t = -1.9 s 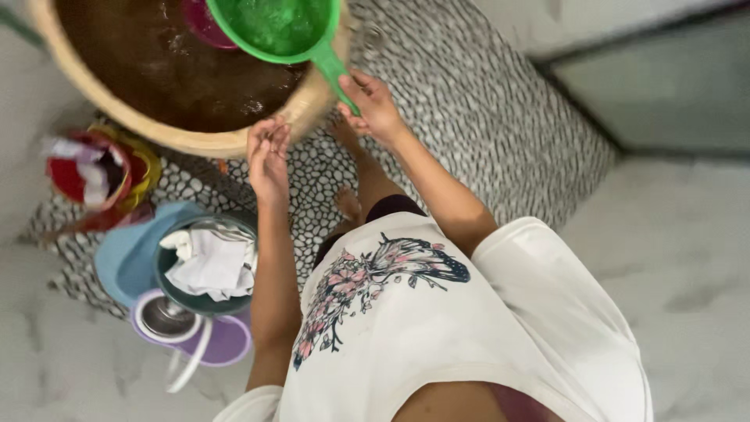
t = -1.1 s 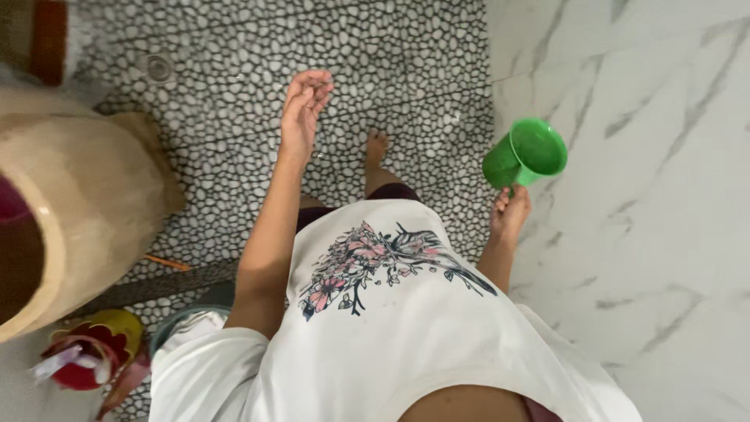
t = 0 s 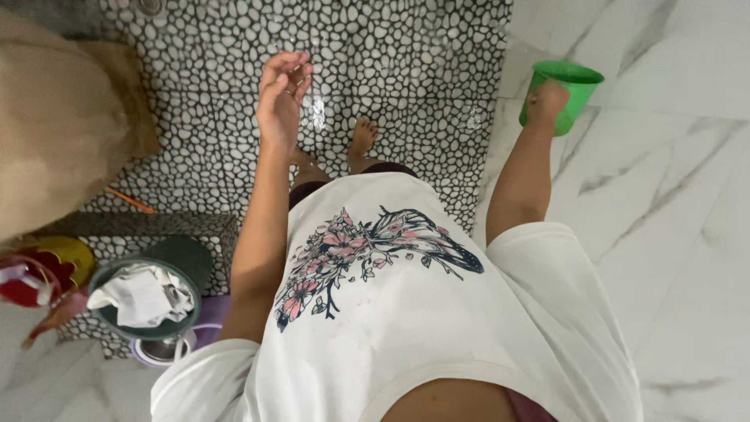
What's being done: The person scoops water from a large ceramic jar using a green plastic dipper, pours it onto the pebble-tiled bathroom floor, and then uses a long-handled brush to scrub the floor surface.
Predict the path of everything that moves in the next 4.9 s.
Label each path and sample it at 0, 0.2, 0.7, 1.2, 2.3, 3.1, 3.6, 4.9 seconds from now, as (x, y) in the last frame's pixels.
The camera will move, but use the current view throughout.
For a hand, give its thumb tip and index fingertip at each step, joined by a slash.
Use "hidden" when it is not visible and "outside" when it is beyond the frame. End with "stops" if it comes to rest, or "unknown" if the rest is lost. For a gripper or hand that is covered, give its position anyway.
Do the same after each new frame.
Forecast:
green plastic dipper: (565, 95) (559, 101) (546, 72) outside outside outside outside hidden
left hand: (283, 79)/(294, 58) (267, 84)/(276, 62) (210, 97)/(217, 71) (74, 133)/(75, 107) outside outside outside outside
right hand: (549, 75)/(550, 77) (528, 87)/(530, 90) (495, 115)/(520, 101) (410, 65)/(434, 45) outside outside outside unknown

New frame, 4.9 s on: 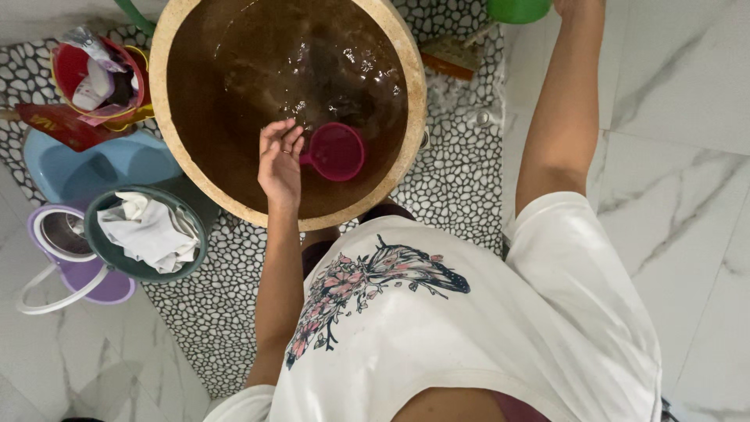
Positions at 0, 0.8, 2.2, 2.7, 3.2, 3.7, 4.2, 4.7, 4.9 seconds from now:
green plastic dipper: hidden (456, 6) (21, 102) (42, 69) (212, 106) (265, 108) (235, 274) (261, 326) (289, 308)
left hand: (275, 143)/(281, 124) (275, 156)/(280, 135) outside (36, 192)/(17, 177) (86, 187)/(69, 170) (138, 193)/(126, 173) (180, 224)/(168, 209) (195, 267)/(189, 252) (199, 263)/(196, 247)

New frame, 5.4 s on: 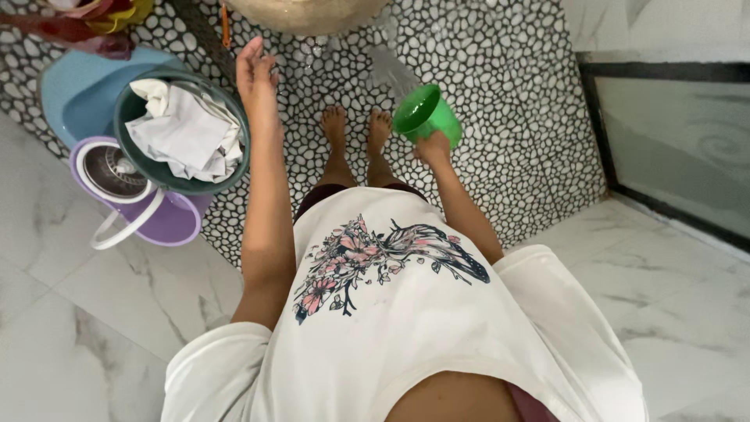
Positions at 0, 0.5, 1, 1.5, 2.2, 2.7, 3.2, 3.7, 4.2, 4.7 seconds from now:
green plastic dipper: (427, 116) (452, 86) outside outside outside stops
left hand: (263, 59)/(258, 41) (284, 29)/(285, 13) outside outside outside unknown
right hand: (420, 137)/(422, 146) (444, 142)/(447, 141) (359, 27)/(359, 9) outside unknown

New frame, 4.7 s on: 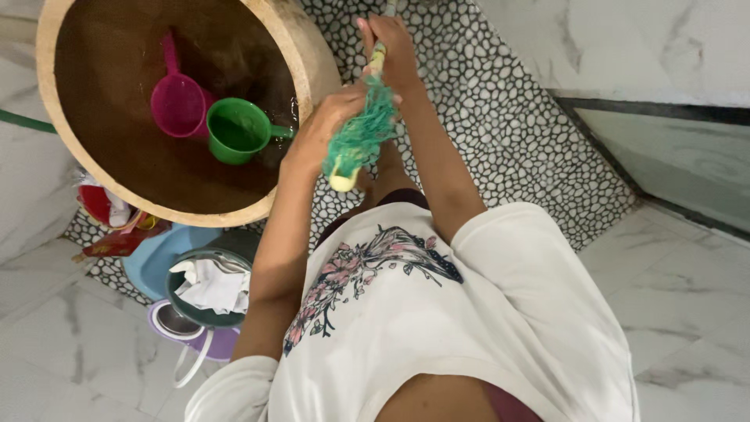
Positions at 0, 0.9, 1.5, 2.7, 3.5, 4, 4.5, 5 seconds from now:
long-handled scrub brush with green tassel: (377, 56) (378, 61) (418, 101) (529, 232) (597, 248) (600, 252) (563, 227) (502, 178)
left hand: (377, 124)/(388, 101) (395, 182)/(385, 171) (407, 173)/(402, 168) (483, 289)/(485, 273) (642, 312)/(595, 312) (600, 285)/(591, 284) (584, 307)/(560, 315) (537, 320)/(508, 295)
right hand: (354, 37)/(367, 36) (362, 28)/(374, 42) (406, 69)/(415, 82) (518, 191)/(519, 196) (552, 206)/(556, 202) (579, 213)/(589, 215) (527, 177)/(533, 177) (465, 120)/(472, 121)

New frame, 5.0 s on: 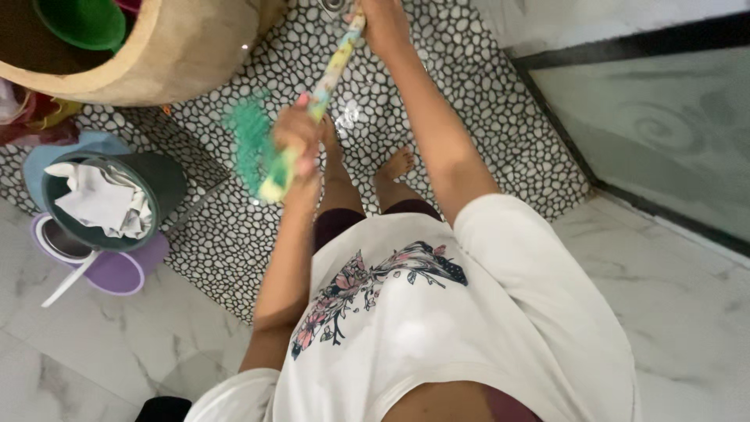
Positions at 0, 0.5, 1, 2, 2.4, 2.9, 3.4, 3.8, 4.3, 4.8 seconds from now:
long-handled scrub brush with green tassel: (348, 43) (268, 38) outside outside outside (176, 73) (356, 207) (276, 199) (255, 219) (240, 159)
left hand: (308, 168)/(304, 156) (166, 132)/(194, 132) (171, 46)/(187, 58) outside (51, 20)/(98, 57) outside (307, 211)/(298, 221) (216, 273)/(210, 264) (124, 242)/(128, 243) (165, 171)/(153, 177)
right hand: (348, 7)/(358, 11) (297, 37)/(285, 19) outside outside (132, 8)/outside (255, 70)/(250, 53) (380, 189)/(381, 197) (306, 166)/(312, 164) (311, 187)/(311, 196) (280, 141)/(281, 136)

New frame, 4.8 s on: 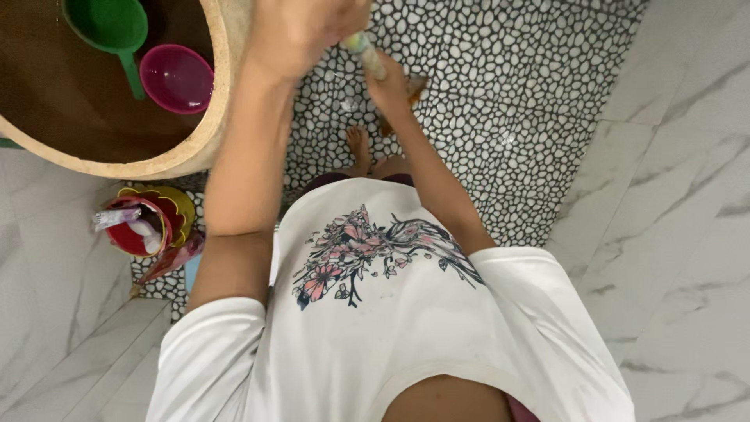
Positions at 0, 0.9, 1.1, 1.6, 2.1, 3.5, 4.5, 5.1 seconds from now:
long-handled scrub brush with green tassel: (368, 56) (468, 18) outside outside outside outside outside outside
left hand: outside/(354, 20) outside/(430, 2) outside outside/(438, 14) outside/(416, 7) outside outside outside
right hand: (368, 65)/(366, 60) (478, 2)/(483, 11) outside outside outside outside outside outside

